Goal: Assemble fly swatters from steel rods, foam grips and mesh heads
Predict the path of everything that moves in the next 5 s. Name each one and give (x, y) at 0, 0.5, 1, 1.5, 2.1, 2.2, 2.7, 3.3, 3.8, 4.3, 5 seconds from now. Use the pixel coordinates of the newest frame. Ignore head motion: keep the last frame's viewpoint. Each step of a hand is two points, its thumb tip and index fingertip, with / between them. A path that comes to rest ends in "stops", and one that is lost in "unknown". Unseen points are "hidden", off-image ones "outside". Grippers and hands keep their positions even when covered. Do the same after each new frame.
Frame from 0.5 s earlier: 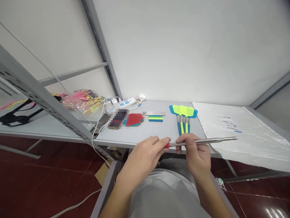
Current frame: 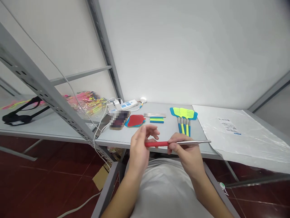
red foam grip: (156, 144) (152, 142) (152, 140) (151, 142) (135, 133) (124, 133) (123, 131) (127, 130) (165, 127) (168, 136) (168, 137)
telescopic steel rod: (188, 143) (168, 129) (163, 134) (149, 129) (135, 125) (121, 123) (121, 123) (127, 121) (171, 121) (177, 132) (178, 134)
red mesh swatter head: (136, 121) (136, 121) (136, 121) (136, 121) (136, 121) (136, 121) (133, 122) (142, 115) (194, 124) (203, 129) (202, 129)
left hand: (145, 127)/(156, 128) (156, 141)/(158, 142) (142, 134)/(150, 135) (132, 139)/(150, 138) (133, 134)/(137, 135) (124, 133)/(129, 132) (123, 131)/(127, 132) (128, 130)/(130, 130) (165, 131)/(168, 128) (168, 139)/(172, 135) (168, 137)/(171, 135)
right hand: (170, 142)/(171, 143) (172, 130)/(167, 134) (179, 122)/(177, 134) (175, 123)/(170, 137) (139, 116)/(133, 115) (133, 123)/(131, 115) (133, 130)/(133, 121) (150, 119)/(146, 117) (192, 121)/(190, 124) (200, 129)/(198, 131) (197, 129)/(195, 132)

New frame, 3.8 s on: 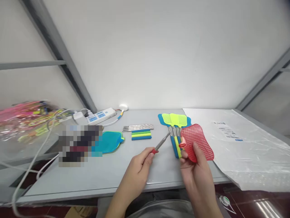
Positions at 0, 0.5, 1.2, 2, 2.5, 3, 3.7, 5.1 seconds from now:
red foam grip: (154, 151) (161, 166) (161, 167) (161, 167) (161, 167) (158, 174) (158, 187) hidden
telescopic steel rod: (162, 142) (173, 160) (174, 162) (174, 161) (175, 162) (171, 168) (170, 180) (170, 183)
red mesh swatter head: (197, 143) (207, 149) (206, 149) (207, 149) (204, 148) (202, 150) (205, 150) (199, 156)
left hand: (154, 160)/(159, 153) (161, 173)/(166, 163) (160, 170)/(165, 162) (161, 171)/(166, 161) (161, 172)/(165, 163) (159, 181)/(165, 172) (158, 186)/(163, 187) (164, 186)/(163, 197)
right hand: (196, 141)/(191, 144) (207, 150)/(203, 152) (202, 150)/(200, 154) (202, 150)/(200, 155) (201, 149)/(198, 153) (195, 154)/(193, 166) (188, 161)/(194, 181) (175, 177)/(166, 180)

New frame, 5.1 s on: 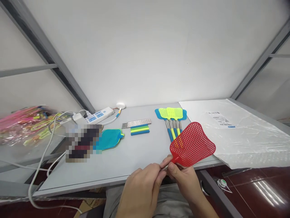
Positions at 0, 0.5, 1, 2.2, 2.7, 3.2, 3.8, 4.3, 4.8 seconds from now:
red foam grip: hidden hidden (123, 163) (70, 156) (23, 196) (65, 180) (103, 179) (113, 173) (112, 175)
telescopic steel rod: (165, 168) (173, 157) (179, 152) (174, 147) (166, 160) (178, 153) (193, 156) (197, 152) (193, 153)
red mesh swatter head: (192, 144) (227, 132) (255, 134) (275, 139) (247, 136) hidden hidden hidden hidden
left hand: (160, 172)/(160, 181) (137, 176)/(135, 180) (126, 164)/(128, 164) (111, 170)/(104, 175) (109, 169)/(126, 170) (119, 164)/(129, 163) (123, 168)/(138, 168) (103, 172)/(118, 166) (85, 184)/(105, 171)
right hand: (168, 162)/(162, 166) (209, 137)/(203, 142) (193, 147)/(185, 151) (203, 142)/(195, 146) (190, 150)/(184, 154) (205, 141)/(202, 144) (184, 152)/(181, 157) (193, 146)/(187, 152) (199, 142)/(195, 152)

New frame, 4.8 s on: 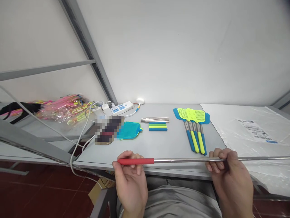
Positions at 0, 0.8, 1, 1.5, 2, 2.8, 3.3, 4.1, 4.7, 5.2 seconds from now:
red foam grip: (136, 161) (133, 159) (133, 159) (104, 159) (102, 156) (146, 162) (122, 156) (150, 160) (175, 168) (202, 161)
telescopic steel rod: (224, 159) (216, 161) (216, 162) (204, 154) (204, 155) (225, 163) (187, 154) (179, 152) (203, 158) (209, 135)
red mesh swatter head: hidden hidden hidden hidden hidden hidden (269, 151) (219, 142) (252, 144) (219, 97)
left hand: (114, 163)/(130, 156) (118, 159)/(125, 153) (119, 158)/(126, 152) (90, 159)/(100, 155) (90, 155)/(100, 152) (133, 160)/(141, 157) (110, 155)/(119, 153) (142, 159)/(146, 158) (175, 168)/(178, 166) (198, 154)/(210, 161)
right hand: (230, 150)/(222, 159) (224, 152)/(220, 162) (224, 153)/(220, 162) (240, 147)/(230, 149) (244, 148)/(241, 153) (188, 160)/(182, 161) (250, 147)/(231, 139) (198, 149)/(186, 137) (237, 145)/(225, 140) (201, 150)/(192, 139)

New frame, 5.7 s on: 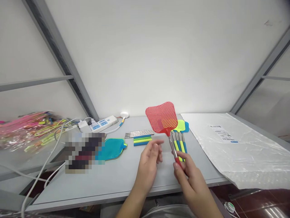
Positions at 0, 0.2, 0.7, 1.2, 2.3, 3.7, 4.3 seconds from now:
red foam grip: (179, 164) (169, 169) (168, 173) (167, 170) (176, 138) (180, 145) (179, 144)
telescopic steel rod: (173, 147) (160, 152) (154, 150) (158, 152) (175, 133) stops
red mesh swatter head: (162, 117) (146, 121) (138, 123) (142, 126) (171, 122) stops
left hand: (158, 144)/(164, 146) (149, 136)/(154, 142) (142, 133)/(146, 138) (148, 133)/(155, 135) (171, 154)/(172, 159) (141, 153)/(145, 153) (139, 150)/(142, 150)
right hand: (175, 165)/(172, 155) (168, 170)/(165, 163) (166, 173)/(166, 176) (169, 171)/(171, 176) (179, 140)/(180, 144) (175, 132)/(179, 137) (175, 130)/(179, 136)

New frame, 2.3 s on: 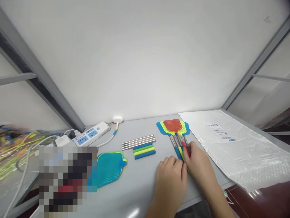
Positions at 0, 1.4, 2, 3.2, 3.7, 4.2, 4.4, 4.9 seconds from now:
red foam grip: (185, 147) (189, 159) (189, 157) (189, 160) stops
blue foam grip: (145, 154) (145, 154) (145, 154) (150, 165) (146, 175) (143, 180) (143, 178) (150, 163)
telescopic steel rod: (138, 139) (138, 139) (138, 139) (138, 139) (162, 110) (160, 139) (160, 137) (169, 136)
left hand: (181, 166)/(183, 171) (148, 173)/(153, 172) (145, 169)/(150, 169) (141, 179)/(145, 166) (146, 176)/(147, 166) (144, 178)/(147, 171) (143, 177)/(147, 172) (151, 167)/(154, 157)
right hand: (185, 148)/(187, 151) (179, 137)/(183, 142) (178, 135)/(183, 141) (143, 138)/(143, 139) (154, 124)/(157, 122) (143, 150)/(142, 154) (143, 151)/(142, 156) (165, 121)/(160, 128)

